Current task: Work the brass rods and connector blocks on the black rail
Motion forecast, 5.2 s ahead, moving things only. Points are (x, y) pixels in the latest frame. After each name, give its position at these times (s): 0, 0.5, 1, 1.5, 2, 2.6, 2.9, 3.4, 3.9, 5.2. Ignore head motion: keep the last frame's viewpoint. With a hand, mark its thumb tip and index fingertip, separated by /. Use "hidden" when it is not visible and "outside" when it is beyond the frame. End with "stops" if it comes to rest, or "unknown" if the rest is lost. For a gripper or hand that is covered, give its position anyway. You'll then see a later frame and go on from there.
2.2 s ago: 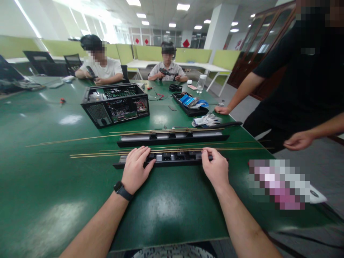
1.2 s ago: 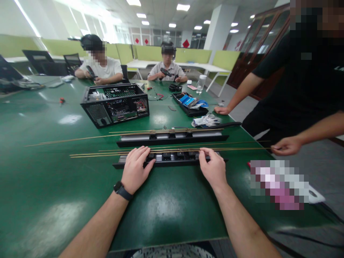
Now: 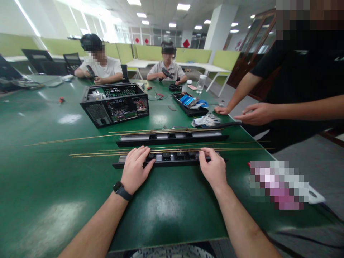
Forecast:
long thin brass rod: (173, 151) (174, 151) (175, 151) (175, 152) (175, 151) (176, 151) (176, 151) (179, 152) stops

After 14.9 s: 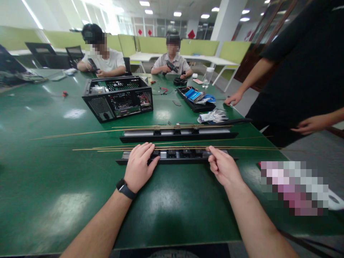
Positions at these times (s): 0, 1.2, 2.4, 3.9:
right hand: (209, 145)/(208, 149) (208, 145)/(208, 149) (212, 144)/(211, 149) (216, 143)/(213, 148)

